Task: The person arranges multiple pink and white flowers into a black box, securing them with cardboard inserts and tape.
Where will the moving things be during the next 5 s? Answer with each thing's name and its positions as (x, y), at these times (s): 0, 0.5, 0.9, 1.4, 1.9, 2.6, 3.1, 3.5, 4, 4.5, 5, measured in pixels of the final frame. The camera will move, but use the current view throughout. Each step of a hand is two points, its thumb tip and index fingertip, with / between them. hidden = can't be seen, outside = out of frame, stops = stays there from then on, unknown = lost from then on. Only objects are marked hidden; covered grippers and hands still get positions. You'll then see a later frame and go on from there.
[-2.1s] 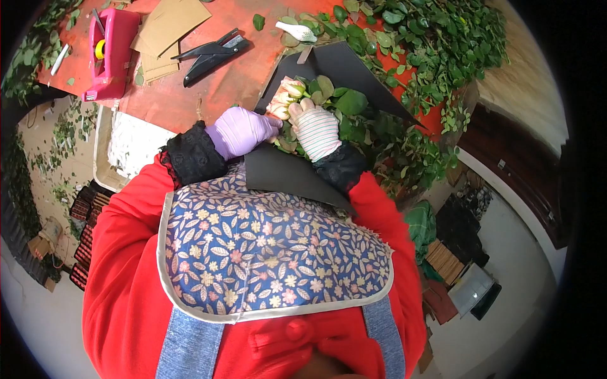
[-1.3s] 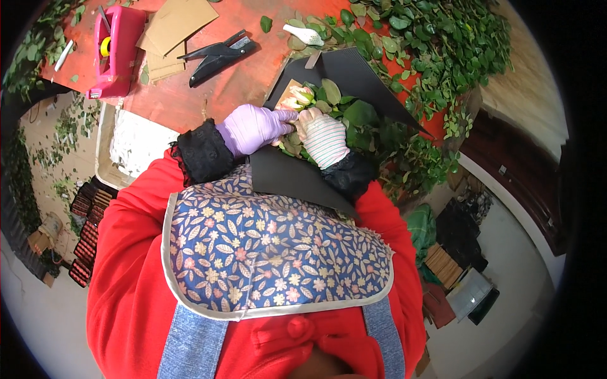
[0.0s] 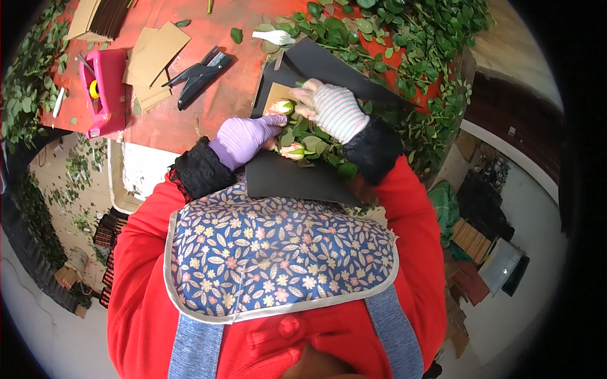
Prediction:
bunch of pink and white roses: (315, 131) (309, 130) (298, 136) (297, 138) (301, 130) (299, 130) (296, 129) (297, 127) (289, 144) (301, 126) (308, 112)
left hand: (274, 135)/(283, 124) (273, 140)/(284, 125) (264, 139)/(276, 132) (267, 127)/(278, 117) (266, 129)/(280, 120) (267, 125)/(278, 117) (268, 125)/(276, 112) (272, 113)/(286, 100) (269, 132)/(276, 117) (255, 98)/(268, 92) (228, 111)/(239, 100)
right hand: (304, 104)/(303, 98) (293, 100)/(297, 93) (291, 112)/(289, 102) (283, 104)/(286, 101) (304, 153)/(303, 142) (299, 98)/(300, 94) (288, 94)/(294, 97) (291, 96)/(292, 95) (288, 110)/(289, 89) (303, 106)/(303, 88) (315, 101)/(309, 88)

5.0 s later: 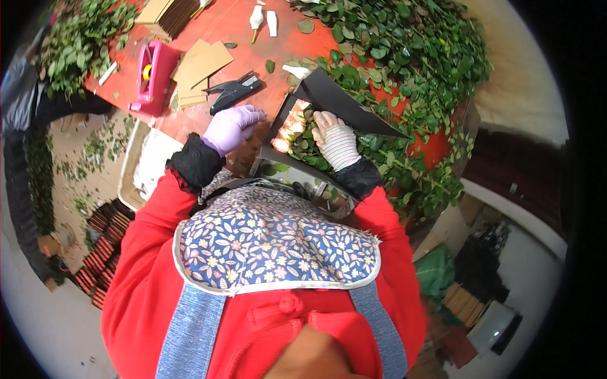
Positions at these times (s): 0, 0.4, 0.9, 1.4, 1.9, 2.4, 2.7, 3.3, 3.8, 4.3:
left hand: (251, 123)/(262, 115) (256, 118)/(264, 112) (295, 129)/(296, 128) (281, 122)/(292, 122) (292, 127)/(296, 122) (285, 132)/(292, 128) (275, 133)/(290, 127) (280, 145)/(294, 129) (208, 187)/(204, 184) (218, 168)/(212, 165)
right hand: (322, 130)/(319, 119) (310, 129)/(313, 125) (310, 133)/(313, 133) (301, 136)/(306, 136) (295, 140)/(301, 138) (296, 145)/(301, 142) (288, 151)/(297, 150) (289, 155)/(298, 152) (359, 210)/(353, 215) (286, 242)/(289, 242)

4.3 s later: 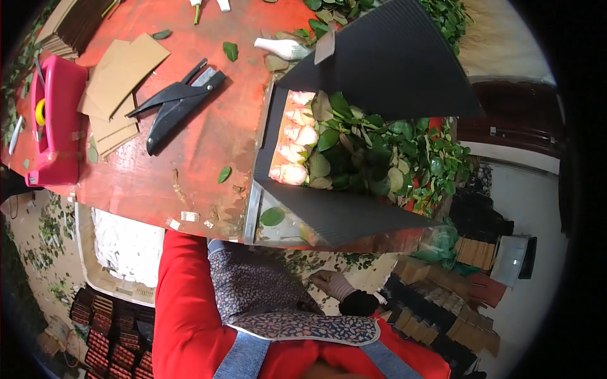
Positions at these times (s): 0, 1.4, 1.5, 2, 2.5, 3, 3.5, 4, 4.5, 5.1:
black corrugated paper sheet: hidden (244, 237) (244, 237) (398, 294) (470, 82) (380, 88) (333, 104) (333, 103) (342, 112) (358, 99)
brown cardboard insert: (128, 74) (128, 74) (128, 74) (128, 74) (128, 74) (128, 74) (128, 74) (132, 71) (300, 101) (308, 137)
left hand: (194, 212)/(186, 210) (219, 216)/(215, 219) (228, 224)/(225, 226) (385, 310)/(374, 307) (371, 141)/(365, 120) (304, 164)/(305, 158) (276, 176)/(242, 173) (126, 89)/(103, 71) (271, 118)/(267, 124) (300, 140)/(293, 138)
right hand: (313, 278)/(314, 275) (293, 253)/(296, 245) (295, 247)/(296, 239) (410, 301)/(403, 287) (501, 102)/(500, 92) (381, 151)/(369, 95) (322, 177)/(304, 117) (323, 179)/(307, 118) (320, 176)/(312, 118) (323, 169)/(312, 112)

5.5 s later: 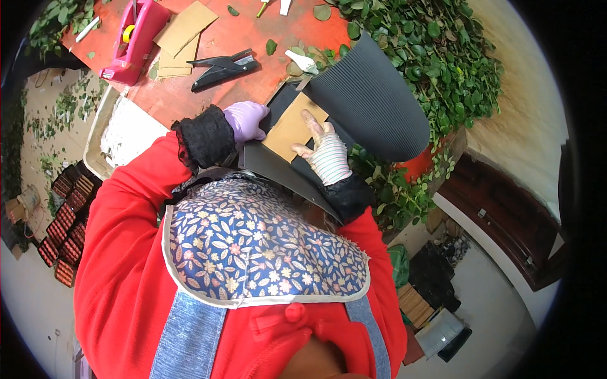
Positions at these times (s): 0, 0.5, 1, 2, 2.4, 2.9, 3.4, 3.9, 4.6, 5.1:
black corrugated paper sheet: (346, 118) (345, 118) (331, 111) (328, 99) (335, 93) (324, 114) (322, 137) (322, 117) stops
brown cardboard insert: (293, 128) (292, 127) (289, 125) (288, 126) (291, 125) (288, 132) (290, 148) (280, 133) (285, 139) (283, 144)
left hand: (261, 137)/(260, 118) (258, 137)/(259, 118) (255, 137)/(252, 121) (271, 129)/(296, 104) (271, 136)/(296, 103) (272, 131)/(297, 100) (276, 133)/(292, 108) (260, 140)/(286, 99) (271, 128)/(287, 103) (269, 131)/(286, 107)
right hand: (297, 147)/(305, 111) (294, 149)/(304, 113) (287, 151)/(300, 111) (285, 153)/(298, 111) (288, 150)/(301, 111) (339, 113)/(331, 101) (338, 113)/(318, 110) (335, 92)/(324, 86) outside outside

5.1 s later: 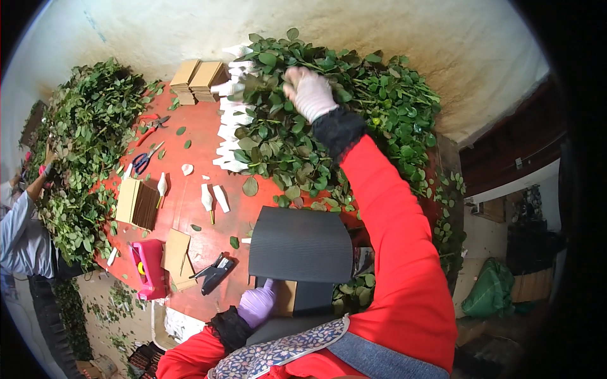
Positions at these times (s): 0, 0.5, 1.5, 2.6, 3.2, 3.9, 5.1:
black corrugated paper sheet: (300, 261) (298, 259) (304, 262) (311, 266) (315, 265) (302, 275) (302, 281)
bunch of pink and white roses: (303, 95) (296, 106) (310, 155) (302, 115) (339, 136) (352, 159) (355, 190)
white net sleeve: hidden hidden hidden hidden (326, 152) (340, 172) (324, 224)
left hand: (270, 294)/(270, 273) (269, 295)/(269, 278) (275, 295)/(273, 275) (281, 300)/(275, 276) (280, 292)/(279, 272) (271, 307)/(271, 295) (277, 193)/(287, 186)
right hand: (286, 86)/(292, 76) (279, 97)/(281, 90) (291, 145)/(296, 135) (289, 112)/(289, 98) (345, 123)/(330, 110) (353, 142)/(343, 131) (342, 171)/(336, 170)

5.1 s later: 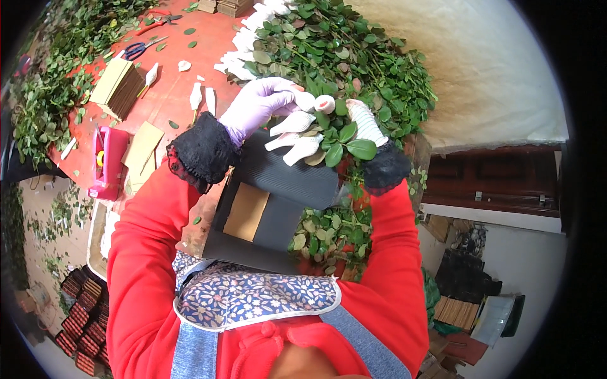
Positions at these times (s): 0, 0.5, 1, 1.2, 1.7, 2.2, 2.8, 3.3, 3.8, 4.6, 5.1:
bunch of pink and white roses: (341, 128) (404, 145) (477, 250) (487, 269) (388, 185) (357, 175) (359, 167) (358, 166) (344, 177) (322, 221) (296, 218)
single rose with white net sleeve: (318, 102) (286, 117) (278, 115) (281, 127) (257, 118) stops
bunch of white net sleeves: hidden hidden hidden hidden (375, 123) (341, 146) (230, 114) hidden hidden hidden hidden
white net sleeve: (303, 149) (404, 166) (380, 180) (370, 186) (345, 201) (302, 198) (299, 180) (302, 175) (282, 200) hidden hidden
left hand: (293, 93)/(299, 93) (264, 128)/(273, 107) (242, 109)/(243, 106) (244, 117)/(251, 107) (335, 178)/(322, 149) (338, 134)/(346, 122) (213, 101)/(228, 93) (111, 195)/(99, 180) (266, 207)/(252, 203) (225, 226)/(247, 184) (249, 212)/(258, 209)
right hand: (336, 107)/(329, 106) (425, 122)/(407, 117) (498, 278)/(498, 274) (505, 269)/(508, 260) (409, 158)/(390, 149) (364, 156)/(353, 142) (352, 168)/(359, 145) (364, 166)/(368, 154) (349, 174)/(349, 170) (301, 211)/(287, 205) (306, 216)/(310, 220)

